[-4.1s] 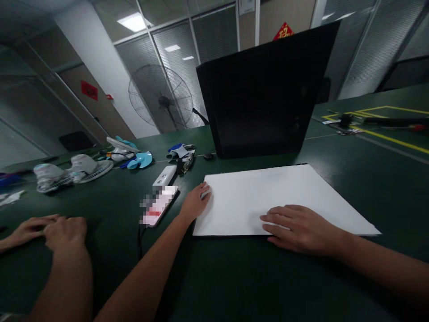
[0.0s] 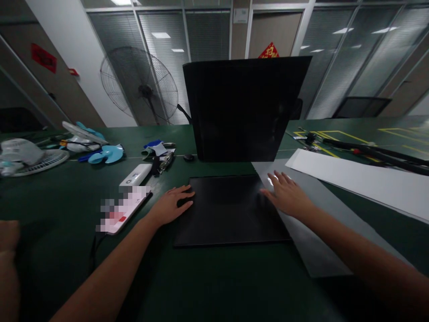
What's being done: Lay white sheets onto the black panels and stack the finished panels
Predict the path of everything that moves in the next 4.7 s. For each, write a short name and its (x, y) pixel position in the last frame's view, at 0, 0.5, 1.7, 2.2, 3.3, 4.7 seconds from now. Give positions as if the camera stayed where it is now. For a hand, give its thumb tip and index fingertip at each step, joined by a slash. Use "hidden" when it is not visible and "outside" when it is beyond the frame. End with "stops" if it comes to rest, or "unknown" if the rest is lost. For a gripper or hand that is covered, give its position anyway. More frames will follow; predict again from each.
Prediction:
black flat panel: (231, 210) (192, 228) hidden hidden hidden hidden
glossy translucent sheet: (315, 219) (250, 202) (246, 210) (246, 210) hidden hidden
opaque white sheet: (365, 180) (365, 180) (356, 182) (270, 211) (247, 208) hidden
left hand: (192, 203)/(195, 195) (183, 193)/(185, 186) (192, 212)/(193, 190) (194, 206)/(195, 189) (193, 204)/(190, 189) (193, 204)/(194, 189)
right hand: (263, 191)/(270, 176) (252, 246)/(234, 224) (321, 178)/(322, 179) (237, 244)/(231, 229) unknown

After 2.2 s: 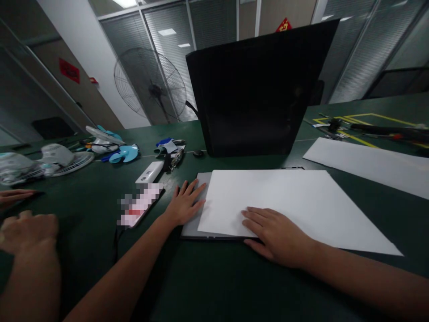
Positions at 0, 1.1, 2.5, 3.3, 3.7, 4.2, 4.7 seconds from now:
opaque white sheet: (285, 207) (260, 203) stops
frosted white sheet: hidden hidden (389, 173) (304, 194) (255, 207) (250, 204) (252, 204)

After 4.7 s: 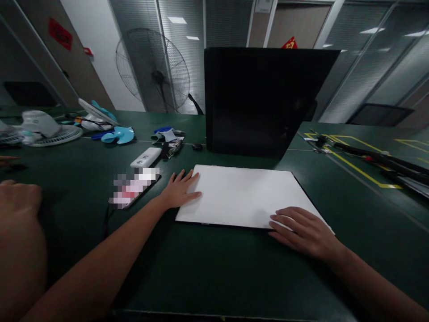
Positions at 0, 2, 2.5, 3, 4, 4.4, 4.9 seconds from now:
black flat panel: hidden hidden hidden (264, 219) (240, 197) (240, 197) hidden
frosted white sheet: (247, 196) hidden hidden hidden (351, 191) (346, 189) (243, 199)
left hand: (201, 191)/(199, 174) (199, 186)/(198, 173) (198, 186)/(199, 174) (193, 176)/(197, 173) (201, 190)/(197, 173) stops

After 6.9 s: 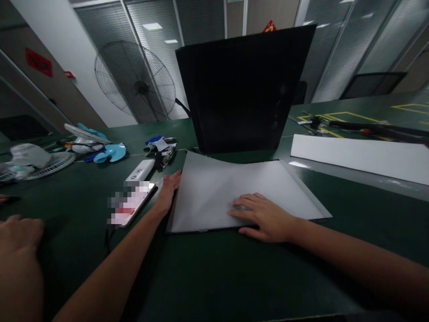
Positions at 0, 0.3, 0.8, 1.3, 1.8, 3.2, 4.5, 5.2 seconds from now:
glossy translucent sheet: (365, 179) (365, 179) (365, 179) (365, 179) (365, 179) (322, 153) (237, 195) (240, 194)
opaque white sheet: (365, 156) (365, 156) (351, 154) (368, 162) (254, 195) (239, 194) hidden hidden
left hand: (172, 174)/(185, 170) (193, 192)/(186, 171) (189, 192)/(181, 170) (187, 188)/(184, 172) (191, 185)/(186, 172) (194, 189)/(189, 179) (190, 190)/(191, 178) (193, 190)/(196, 181)
right hand: (242, 234)/(229, 214) (246, 224)/(231, 205) (323, 158)/(331, 156) (314, 146)/(321, 147) (223, 237)/(217, 226) (309, 152)/(315, 147) (260, 183)/(265, 167) (304, 221)/(292, 201)

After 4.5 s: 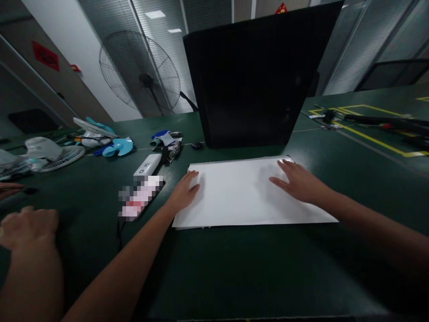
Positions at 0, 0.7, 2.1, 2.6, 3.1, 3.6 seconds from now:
glossy translucent sheet: (248, 192) (248, 191) (244, 187) (246, 189) (252, 191) (257, 191)
left hand: (198, 185)/(199, 174) (201, 186)/(204, 177) (194, 184)/(192, 177) (193, 186)/(187, 177) (196, 190)/(192, 178) (199, 190)/(197, 181)
right hand: (270, 180)/(275, 163) (317, 220)/(304, 199) (310, 219)/(305, 187) (312, 220)/(310, 187) (322, 223)/(315, 191) (342, 209)/(332, 185)

